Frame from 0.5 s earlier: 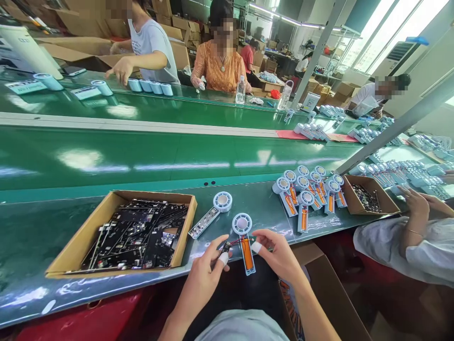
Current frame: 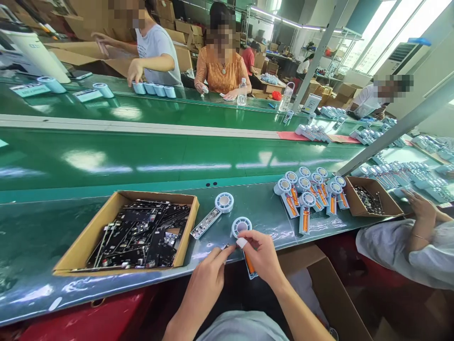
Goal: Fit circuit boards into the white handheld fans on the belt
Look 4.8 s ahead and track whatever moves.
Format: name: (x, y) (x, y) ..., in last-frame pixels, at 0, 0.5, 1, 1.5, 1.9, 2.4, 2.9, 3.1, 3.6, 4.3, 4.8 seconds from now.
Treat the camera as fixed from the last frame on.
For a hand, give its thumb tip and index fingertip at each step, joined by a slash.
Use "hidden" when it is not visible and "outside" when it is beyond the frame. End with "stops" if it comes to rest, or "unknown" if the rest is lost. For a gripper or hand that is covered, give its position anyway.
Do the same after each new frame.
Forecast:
black circuit board: (225, 248) (226, 247) (227, 245) hidden hidden hidden (244, 258) (263, 271) (260, 249) (250, 270) (252, 267)
left hand: (218, 262)/(237, 247) (222, 256)/(234, 244) (224, 253)/(228, 240) (223, 254)/(233, 241) (227, 255)/(235, 240) (227, 255)/(240, 243) (235, 263)/(242, 242) (240, 253)/(243, 248) unknown
right hand: (239, 239)/(233, 240) (251, 236)/(243, 235) (240, 243)/(227, 237) (239, 243)/(230, 245) (241, 243)/(233, 244) (239, 244)/(231, 247) (244, 246)/(237, 243) (246, 250)/(243, 249) (251, 249)/(250, 237) (245, 275)/(251, 281) (246, 244)/(250, 272)

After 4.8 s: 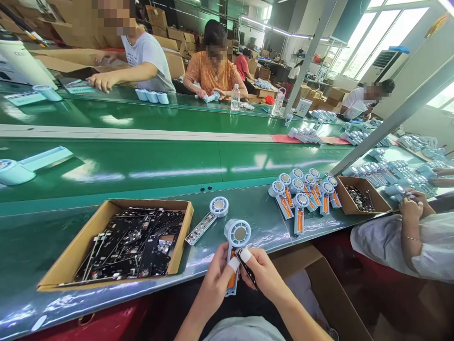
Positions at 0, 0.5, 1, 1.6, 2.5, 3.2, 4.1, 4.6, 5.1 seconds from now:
white handheld fan: (235, 251) (233, 242) (235, 235) (244, 214) (227, 148) (266, 149) stops
black circuit board: (247, 269) (243, 252) (239, 255) (246, 223) hidden (269, 154) stops
white handheld fan with circuit board: (208, 218) (208, 218) (208, 218) (213, 215) (219, 155) (260, 152) stops
white handheld fan: (282, 198) (282, 198) (282, 198) (282, 198) (282, 198) (282, 198) (262, 203) (241, 208) (239, 212)
white handheld fan: (287, 189) (287, 189) (287, 189) (287, 189) (287, 189) (287, 189) (287, 189) (276, 187) (255, 211)
white handheld fan: (300, 211) (300, 211) (300, 211) (300, 211) (300, 211) (300, 207) (283, 209) (285, 217) (287, 224)
left hand: (236, 256)/(236, 244) (231, 244)/(234, 240) (234, 242)/(235, 233) (213, 227)/(215, 224) (210, 223)/(221, 226) (175, 223)/(175, 218) (261, 193)/(262, 185) (243, 196)/(243, 182) (239, 196)/(241, 185)
right hand: (241, 247)/(246, 275) (240, 262)/(239, 243) (246, 269)/(236, 237) (247, 235)/(249, 213) (227, 164)/(229, 158) (281, 211)/(289, 203) (287, 224)/(288, 206) (281, 179)/(290, 169) (255, 190)/(260, 188)

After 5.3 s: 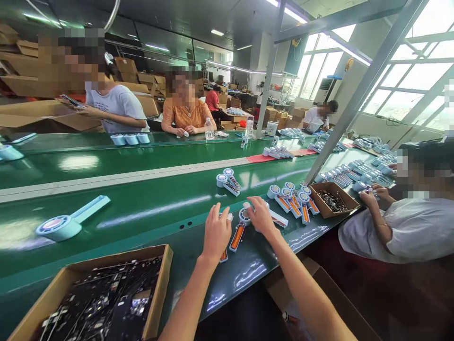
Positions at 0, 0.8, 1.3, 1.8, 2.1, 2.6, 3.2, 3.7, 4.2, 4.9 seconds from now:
white handheld fan: (223, 250) (223, 250) (213, 261) (206, 254) (206, 254) (204, 253) (208, 269) (202, 271) stops
white handheld fan: (240, 229) (225, 249) (221, 250) (215, 244) stops
white handheld fan: (272, 241) (272, 241) (239, 247) (230, 241) (232, 240) (226, 244) stops
white handheld fan: (272, 215) (250, 227) (255, 228) (252, 231) stops
black circuit board: hidden hidden hidden (122, 303) (126, 290) (168, 292) (183, 291) (181, 294) (184, 293) (192, 289)
left hand: (228, 219)/(230, 207) (247, 231)/(236, 227) (219, 224)/(216, 226) (110, 308)/(108, 320) (112, 303)/(110, 316) (152, 290)/(166, 279) (194, 283)/(192, 303) (194, 287)/(197, 288) (197, 285)/(197, 295) (192, 295)/(197, 304)
right hand: (250, 206)/(248, 201) (258, 228)/(251, 230) (242, 247)/(249, 229) (222, 266)/(216, 264) (228, 259)/(221, 262) (217, 262)/(201, 261) (212, 269)/(200, 272) (210, 280)/(194, 274) (206, 283)/(194, 288) (201, 280)/(201, 290)

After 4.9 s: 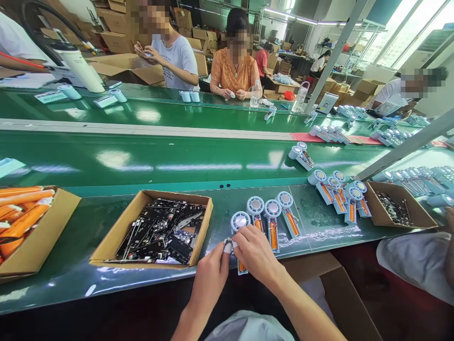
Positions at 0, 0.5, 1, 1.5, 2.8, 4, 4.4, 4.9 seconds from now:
black circuit board: (228, 243) (227, 244) (226, 244) (228, 245) (221, 246) (218, 253) (218, 258) (217, 257)
left hand: (228, 249)/(230, 257) (221, 254)/(227, 258) (222, 253)/(227, 258) (219, 256)/(224, 260) (217, 254)/(224, 245) (224, 250)/(226, 246) (221, 255)/(225, 244) (222, 254)/(230, 247)
right hand: (236, 240)/(235, 248) (233, 242)/(234, 249) (232, 243)/(233, 251) (234, 246)/(235, 252) (249, 237)/(237, 236) (232, 247)/(226, 250) stops

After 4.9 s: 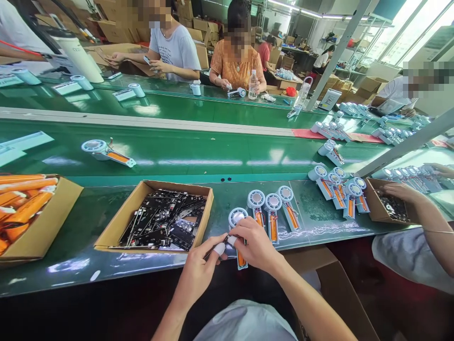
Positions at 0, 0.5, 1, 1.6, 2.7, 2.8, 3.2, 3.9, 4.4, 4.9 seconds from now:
white handheld fan: (240, 235) (240, 235) (239, 236) (238, 230) (241, 235) (240, 238) (234, 234) (234, 243) (234, 239) (233, 230)
black circuit board: (219, 246) (219, 245) (219, 244) (218, 244) (261, 253) (258, 257) (260, 228) (245, 258) (245, 254) (237, 249)
left hand: (224, 243)/(231, 237) (220, 248)/(226, 232) (212, 253)/(233, 240) (222, 243)/(226, 236) (238, 241)/(233, 232) (246, 243)/(242, 234) (235, 237)/(231, 230) (235, 251)/(232, 234) (232, 242)/(235, 238) (230, 237)/(228, 226)
right hand: (235, 237)/(228, 240) (246, 250)/(235, 256) (243, 230)/(232, 225) (233, 236)/(227, 240) (241, 241)/(241, 234) (241, 248)/(241, 241) (253, 233)/(249, 223) (236, 243)/(247, 267) (241, 259)/(240, 241) (240, 254)/(234, 226)

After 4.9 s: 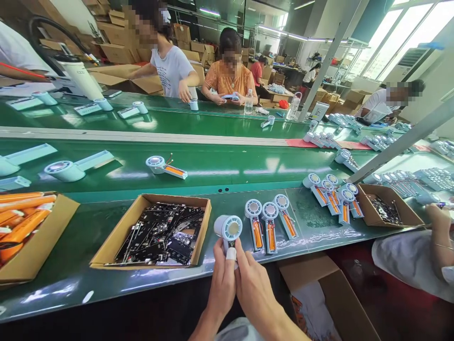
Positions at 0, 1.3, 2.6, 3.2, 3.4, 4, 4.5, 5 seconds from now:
white handheld fan: (231, 241) (228, 230) stops
white handheld fan: (255, 223) (261, 225) (257, 241) (254, 235) stops
black circuit board: (235, 260) (217, 243) stops
black circuit board: hidden (164, 223) (219, 265) (233, 247) (233, 247) (239, 250) stops
left hand: (228, 248)/(225, 237) (170, 227)/(169, 223) (235, 255)/(238, 263) (240, 247)/(238, 254) (245, 245)/(240, 259) (242, 251)/(240, 268) (238, 255)/(241, 263) (237, 256)/(243, 263)
right hand: (238, 265)/(231, 237) (259, 222)/(251, 221) (249, 249)/(242, 245) (249, 249)/(242, 250) (249, 249)/(242, 251) (246, 248)/(243, 252) (246, 247)/(242, 253) (248, 246)/(240, 247)

